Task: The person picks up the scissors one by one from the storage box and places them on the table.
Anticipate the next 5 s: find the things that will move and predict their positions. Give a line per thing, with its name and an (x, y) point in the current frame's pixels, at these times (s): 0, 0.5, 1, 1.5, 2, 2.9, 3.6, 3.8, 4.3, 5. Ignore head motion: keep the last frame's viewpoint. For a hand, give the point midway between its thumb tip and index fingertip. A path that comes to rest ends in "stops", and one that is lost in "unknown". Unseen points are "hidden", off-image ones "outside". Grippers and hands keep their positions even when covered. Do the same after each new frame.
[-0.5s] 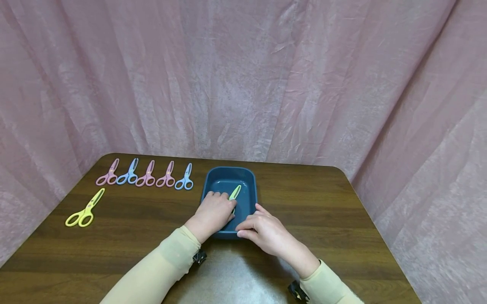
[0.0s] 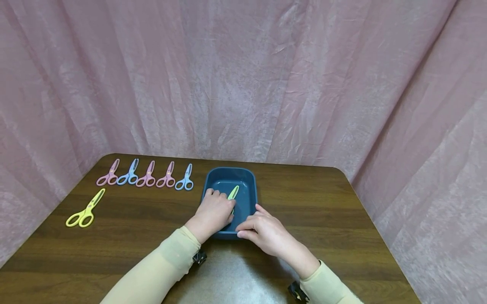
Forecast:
light green scissors: (231, 198) (228, 193) (218, 189) (205, 191) (191, 194) (180, 201) (178, 209) (179, 210) (179, 213) (178, 215)
left hand: (231, 210) (228, 204) (218, 201) (205, 202) (191, 205) (180, 214) (179, 220) (179, 223) (178, 227) (180, 228)

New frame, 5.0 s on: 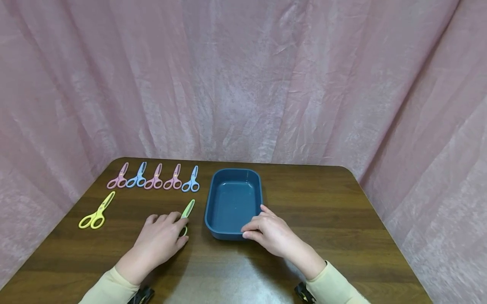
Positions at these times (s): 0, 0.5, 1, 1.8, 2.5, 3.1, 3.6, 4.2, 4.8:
light green scissors: (184, 216) (184, 217) (177, 218) (159, 212) (147, 210) (135, 208) (129, 206) (123, 206) (121, 205)
left hand: (186, 229) (187, 235) (181, 236) (164, 227) (152, 223) (141, 221) (133, 220) (130, 217) (126, 215)

